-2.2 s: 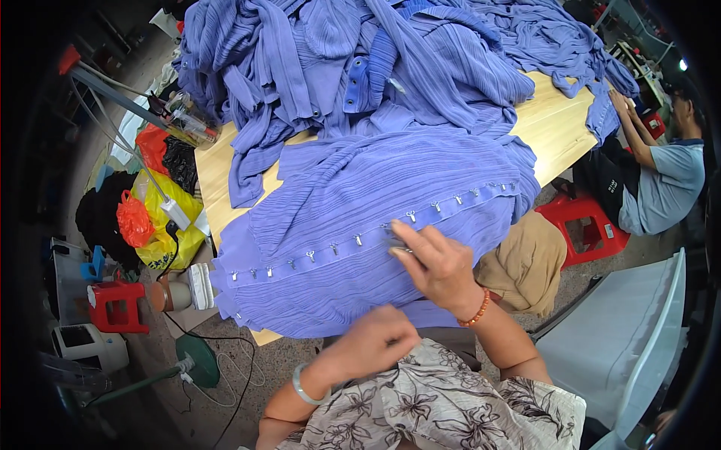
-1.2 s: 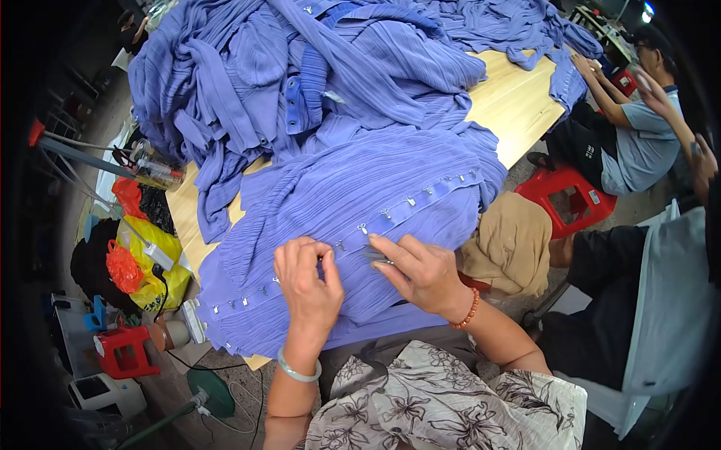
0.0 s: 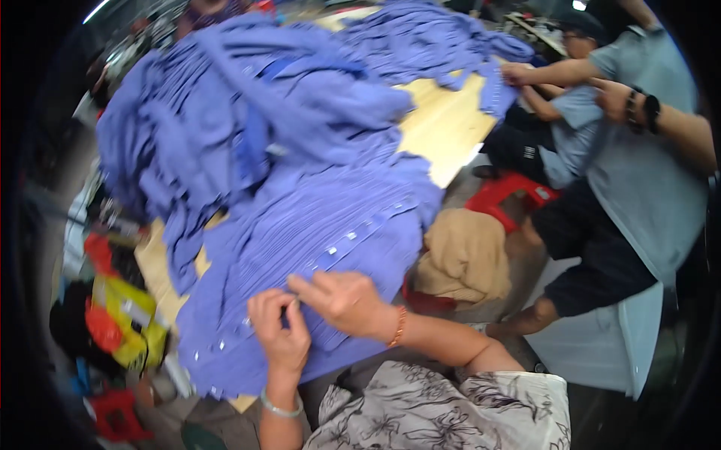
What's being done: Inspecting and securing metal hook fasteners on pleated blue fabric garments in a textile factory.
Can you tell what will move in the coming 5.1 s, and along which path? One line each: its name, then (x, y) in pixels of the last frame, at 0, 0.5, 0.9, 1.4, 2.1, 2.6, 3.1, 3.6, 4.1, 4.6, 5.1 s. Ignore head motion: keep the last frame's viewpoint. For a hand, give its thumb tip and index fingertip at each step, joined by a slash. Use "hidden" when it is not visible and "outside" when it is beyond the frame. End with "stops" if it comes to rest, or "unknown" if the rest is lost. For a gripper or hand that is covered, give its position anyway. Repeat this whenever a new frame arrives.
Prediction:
small metal thread snips: (304, 296) (345, 271) (351, 273) (337, 280) (313, 277) (304, 263) (333, 234) (355, 245) (323, 241) (339, 233) (345, 233)
left hand: (290, 304)/(289, 304) (358, 359)/(350, 361) (302, 280)/(293, 270) (294, 281)/(291, 280) (292, 281)/(288, 280) (295, 281)/(292, 280) (374, 357)/(366, 348) (367, 346)/(360, 341) (355, 343)/(349, 338) (349, 323)/(343, 316) (349, 323)/(343, 317)
right hand: (309, 298)/(290, 279) (343, 278)/(337, 252) (352, 281)/(347, 254) (339, 290)/(332, 263) (323, 286)/(308, 260) (311, 273)/(303, 247) (333, 240)/(336, 216) (344, 246)/(348, 222) (330, 246)/(332, 223) (334, 238)/(338, 213) (337, 237)/(342, 211)

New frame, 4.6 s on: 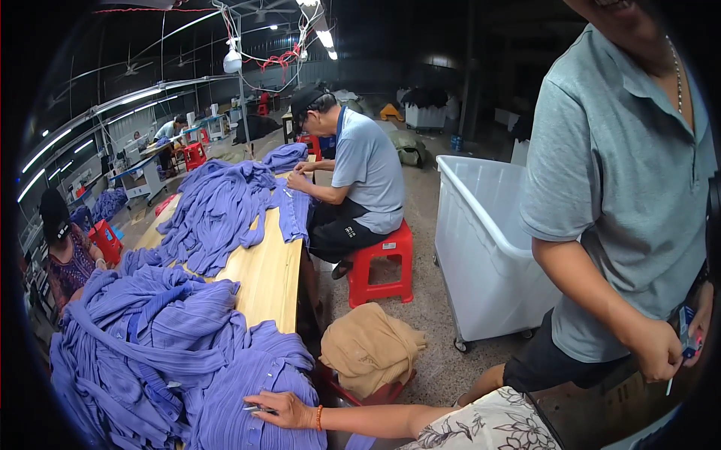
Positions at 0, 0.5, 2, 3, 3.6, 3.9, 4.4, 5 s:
small metal thread snips: (257, 408) (260, 406) (281, 379) (284, 388) (282, 409) (283, 410) (295, 406) (300, 405)
left hand: outside outside (264, 432)/(254, 428) (262, 436)/(258, 433) (261, 433)/(256, 430) (262, 438)/(259, 436) outside outside
right hand: (257, 414)/(244, 396) (258, 412)/(245, 394) (273, 385)/(267, 372) (278, 398)/(267, 382) (284, 417)/(268, 400) (285, 417)/(269, 400) (294, 415)/(276, 399) (299, 413)/(283, 398)

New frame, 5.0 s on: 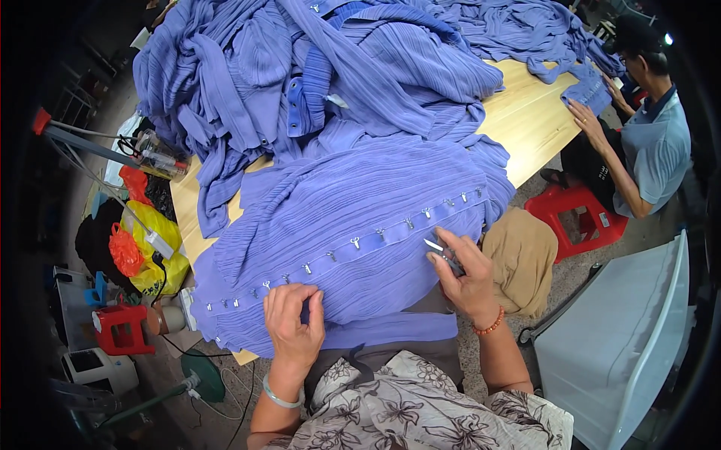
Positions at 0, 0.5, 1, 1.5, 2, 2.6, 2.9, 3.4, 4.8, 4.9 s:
small metal thread snips: (445, 254) (447, 257) (444, 252) (430, 254) (381, 247) (400, 242) (433, 248) (450, 250) (414, 229) (414, 229)
left hand: (318, 295)/(312, 291) (353, 250)/(348, 241) (354, 243)/(355, 236) (352, 252)/(352, 249) (359, 258)/(357, 254) (348, 283)/(348, 279) (318, 355)/(313, 355) (393, 235)/(385, 225) (392, 227)/(391, 227) (392, 228)/(392, 227)
right hand: (431, 257)/(440, 230) (434, 258)/(444, 230) (432, 256)/(441, 226) (421, 260)/(428, 230) (385, 260)/(384, 227) (399, 253)/(403, 223) (424, 255)/(433, 226) (443, 254)/(454, 227) (415, 244)/(423, 212) (415, 243)/(424, 211)

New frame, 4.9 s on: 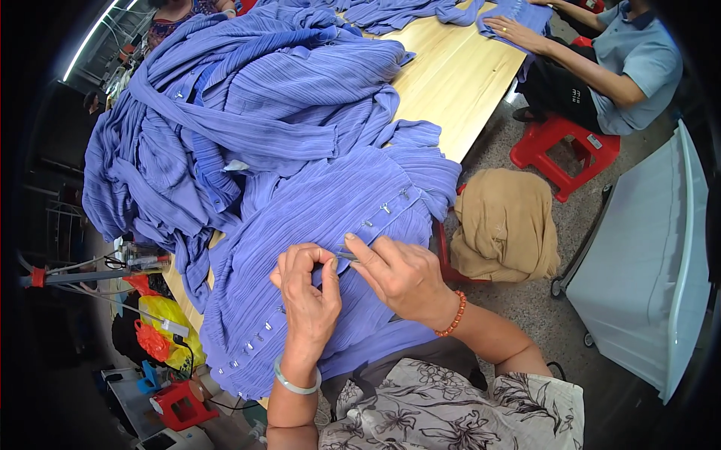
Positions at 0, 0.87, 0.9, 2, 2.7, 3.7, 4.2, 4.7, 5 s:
small metal thread snips: (349, 256) (357, 261) (354, 264) (367, 248) (418, 236) (364, 245) (366, 249) (433, 219) (421, 211)
left hand: (330, 262)/(328, 263) (322, 266)/(318, 267) (321, 266)/(317, 266) (383, 326)/(379, 326) (349, 243)/(344, 232) (351, 255)/(351, 254) (361, 262)/(359, 258) (421, 332)/(416, 317) (350, 293)/(337, 266)
right hand: (358, 267)/(350, 237) (358, 271)/(352, 240) (357, 273)/(350, 241) (368, 259)/(366, 230) (407, 243)/(410, 214) (372, 258)/(367, 225) (376, 254)/(369, 227) (425, 223)/(430, 197) (410, 215)/(418, 191)

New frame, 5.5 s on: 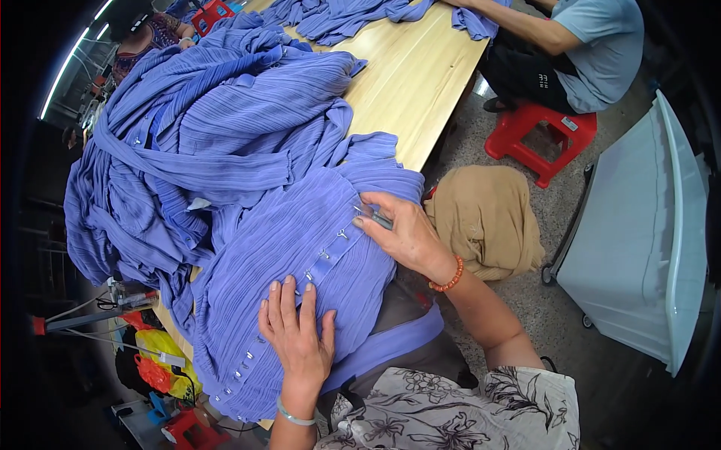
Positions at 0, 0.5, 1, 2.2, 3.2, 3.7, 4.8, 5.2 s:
small metal thread snips: (376, 217) (386, 210) (391, 191) (391, 192) (385, 228) (375, 213) (393, 219) (389, 224)
left hand: (327, 314)/(308, 288) (330, 315)/(312, 287) (330, 315)/(311, 287) (355, 234)/(351, 222) (349, 236)/(347, 234) (362, 247)/(364, 243) (336, 242)/(329, 235) (328, 242)/(326, 238)
right hand: (359, 220)/(365, 203) (358, 218)/(364, 211) (371, 196)/(373, 200) (370, 198)/(372, 206) (387, 238)/(385, 204) (383, 226)/(381, 198) (381, 222)/(383, 212) (381, 228)/(383, 218)

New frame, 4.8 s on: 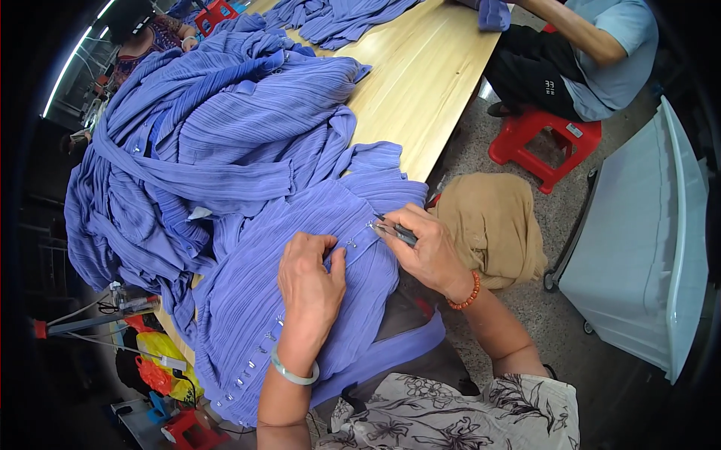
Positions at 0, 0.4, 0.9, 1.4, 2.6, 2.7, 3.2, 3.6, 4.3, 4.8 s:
small metal thread snips: (397, 231) (393, 235) (365, 253) (351, 253) (393, 240) (381, 237) (396, 226) (395, 231) (396, 235) (409, 224)
left hand: (338, 252)/(332, 245) (331, 252)/(329, 249) (328, 253)/(324, 256) (336, 261)/(335, 260) (319, 354)/(299, 335) (302, 360)/(278, 338) (295, 356)/(278, 345) (339, 290)/(315, 284) (335, 287)/(324, 277) (345, 273)/(337, 264)
right hand: (385, 233)/(387, 223) (385, 239)/(387, 229) (369, 266)/(365, 232) (363, 265)/(353, 233) (390, 242)/(379, 220) (385, 235)/(367, 217) (406, 220)/(383, 208) (405, 225)/(383, 210) (403, 229)/(385, 212) (417, 219)/(395, 204)

